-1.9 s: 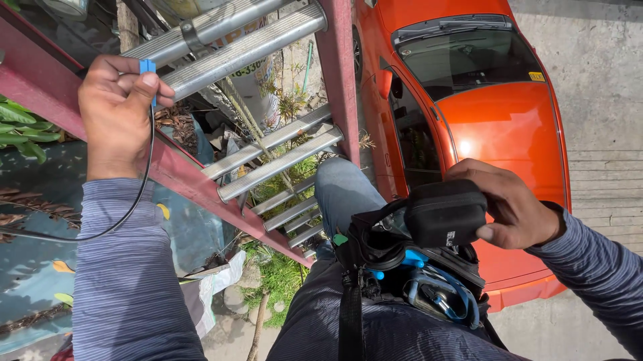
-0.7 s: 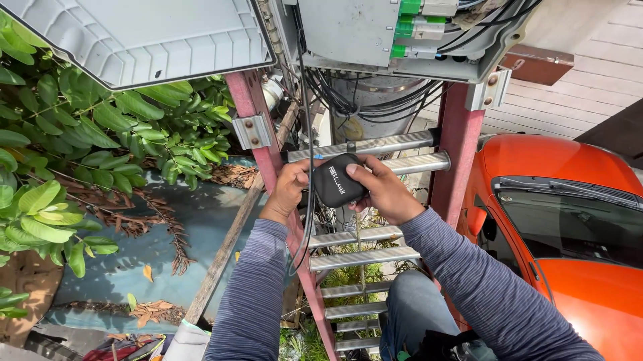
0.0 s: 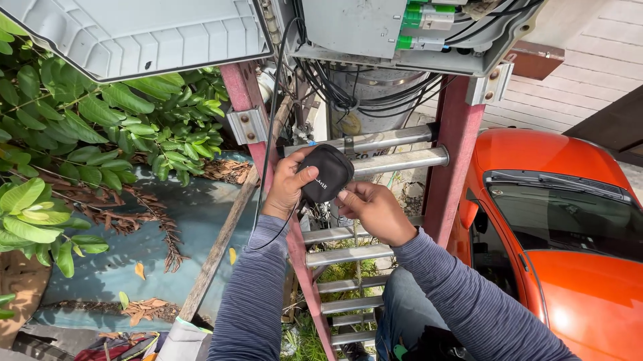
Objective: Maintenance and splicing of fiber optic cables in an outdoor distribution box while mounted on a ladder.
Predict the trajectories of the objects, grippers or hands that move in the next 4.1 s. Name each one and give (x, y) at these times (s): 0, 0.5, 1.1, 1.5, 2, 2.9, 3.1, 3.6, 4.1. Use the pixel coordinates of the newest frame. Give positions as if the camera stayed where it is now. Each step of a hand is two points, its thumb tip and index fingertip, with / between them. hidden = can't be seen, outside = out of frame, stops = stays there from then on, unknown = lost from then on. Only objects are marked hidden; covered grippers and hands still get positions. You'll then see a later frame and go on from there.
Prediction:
black fiber cable with blue holder: (309, 144) (309, 140) (302, 202) (317, 149) (309, 144) (303, 207) (313, 145) stops
left hand: (318, 169)/(322, 150) (316, 164)/(321, 144) (305, 174)/(322, 144) (324, 190)/(326, 157) (314, 179)/(318, 150) (300, 179)/(322, 147) (303, 178)/(322, 151) (305, 182)/(323, 155) (297, 180)/(323, 153)
right hand: (343, 194)/(338, 199) (340, 190)/(346, 190) (354, 195)/(366, 203) (368, 175)/(367, 182) (343, 193)/(340, 198) (332, 198)/(332, 146) (326, 200)/(333, 141) (353, 183)/(349, 181) (352, 171)/(352, 169)

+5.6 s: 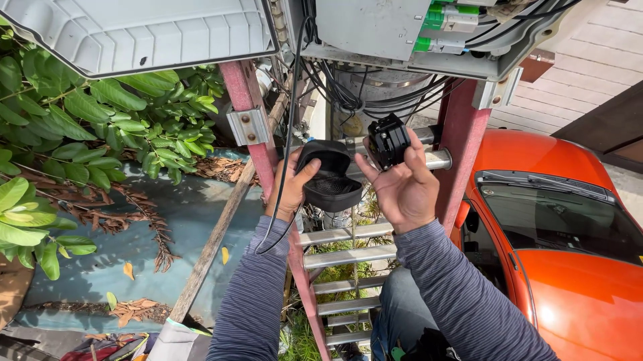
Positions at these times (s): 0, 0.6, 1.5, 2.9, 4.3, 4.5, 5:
black zippered case: (329, 176) (326, 190) (329, 185) (480, 337) hidden hidden hidden
black fiber cleaver: (388, 140) (358, 206) (348, 217) hidden (351, 169) (345, 169) (342, 173)
black fiber cable with blue holder: (291, 217) (315, 148) (328, 154) (313, 156) (309, 163) stops
left hand: (317, 162)/(320, 150) (323, 172)/(324, 159) (311, 185)/(336, 166) (259, 162)/(318, 152) (320, 184)/(324, 156) (326, 196)/(323, 156) (323, 181)/(323, 158)
right hand: (412, 146)/(401, 126) (341, 232)/(350, 151) (335, 209)/(345, 168) outside/(513, 339) (369, 156)/(354, 158) (359, 162)/(353, 163) (356, 168)/(348, 157)

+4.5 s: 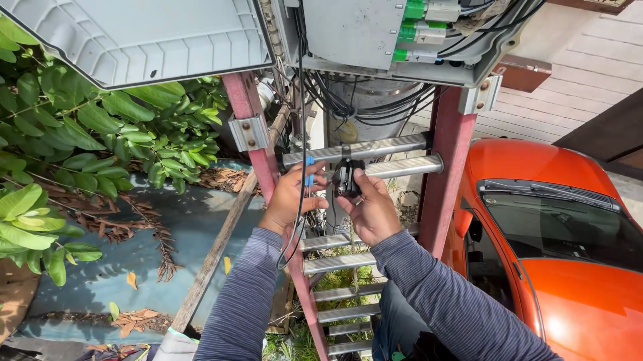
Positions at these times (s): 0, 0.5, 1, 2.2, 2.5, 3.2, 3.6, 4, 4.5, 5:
black fiber cleaver: (348, 178) (345, 182) (372, 177) (362, 170) (362, 170) (323, 238) (317, 236) (315, 241) (315, 240) (309, 245)
left hand: (329, 204)/(326, 165) (326, 189)/(326, 168) (322, 189)/(332, 178) (314, 187)/(319, 180) (314, 182)/(317, 175) (299, 174)/(302, 161) (306, 175)/(304, 157) (310, 181)/(315, 165) (311, 182)/(320, 166) (307, 181)/(320, 178)
right hand: (361, 171)/(356, 173) (358, 176)/(350, 166) (375, 185)/(368, 166) (367, 175)/(363, 155) (367, 172)/(364, 152) (308, 208)/(311, 213) (309, 207)/(312, 211) (311, 206)/(317, 209) stops

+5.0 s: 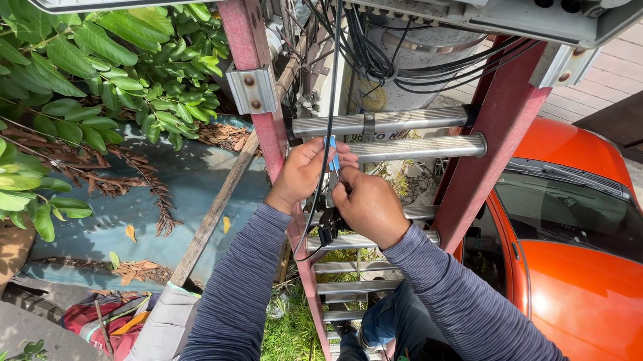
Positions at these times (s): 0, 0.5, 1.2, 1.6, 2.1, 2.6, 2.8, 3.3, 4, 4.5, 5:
black fiber cleaver: (329, 225) (432, 179) (362, 145) (353, 150) (363, 146) (364, 141) (358, 144) (354, 141) stops
black fiber cable with blue holder: (333, 153) (343, 146) (353, 160) (355, 163) (347, 164) (343, 154) (336, 155) stops
left hand: (330, 150)/(345, 148) (337, 148)/(350, 148) (346, 162)/(344, 127) (348, 171)/(338, 118) (332, 149)/(343, 119) (338, 160)/(334, 149) (337, 158)/(335, 154) (337, 150)/(335, 151) stops
right hand: (335, 185)/(343, 184) (445, 178)/(424, 165) (364, 168)/(370, 123) (355, 171)/(357, 129) (358, 164)/(367, 127) (357, 154)/(374, 129) (351, 157)/(369, 128) (354, 165)/(369, 119) (357, 169)/(366, 115) (357, 166)/(365, 117) (349, 150)/(369, 116)

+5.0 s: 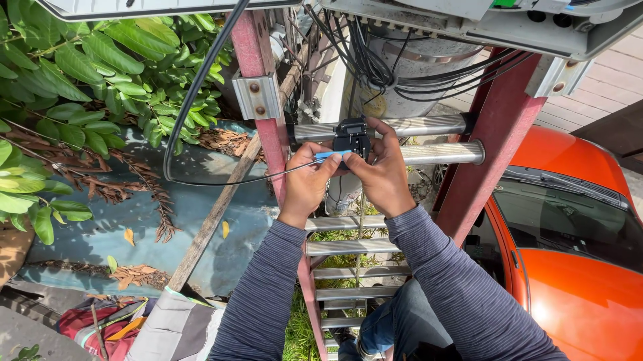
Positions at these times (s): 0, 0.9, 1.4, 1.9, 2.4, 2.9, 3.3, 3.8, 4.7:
right hand: (347, 154)/(367, 120) (365, 125)/(358, 127) (357, 163)/(353, 130) (367, 189)/(344, 137) (364, 180)/(349, 134) (395, 127)/(368, 117) (374, 146)/(378, 122) (431, 141)/(438, 107) (399, 128)/(380, 135)

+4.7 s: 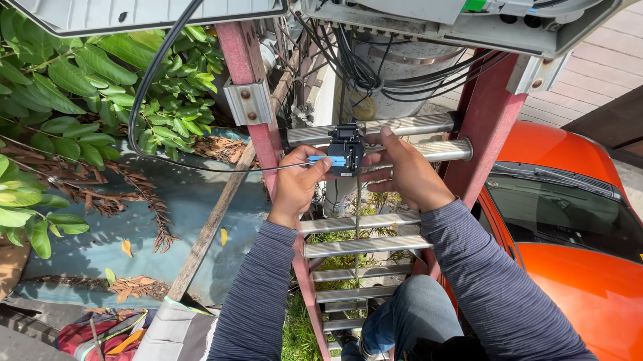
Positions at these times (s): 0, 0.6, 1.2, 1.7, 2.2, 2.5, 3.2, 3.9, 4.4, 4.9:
black fiber cleaver: (346, 151) (367, 149) outside outside outside hidden hidden hidden hidden hidden
black fiber cable with blue holder: (327, 160) (325, 157) (302, 140) (300, 124) (297, 126) (301, 138) (309, 132) (289, 124) (295, 118) hidden
left hand: (326, 160)/(324, 158) (324, 157)/(326, 152) (295, 143)/(298, 135) (290, 132)/(295, 124) (294, 131)/(296, 126) (305, 136)/(298, 131) (310, 129)/(307, 125) (293, 126)/(291, 120) (284, 129)/(291, 116) (281, 122)/(287, 117)
right hand: (386, 132)/(369, 140) (387, 138)/(363, 140) outside outside outside outside outside/(491, 349) outside/(503, 341) outside/(502, 354) outside

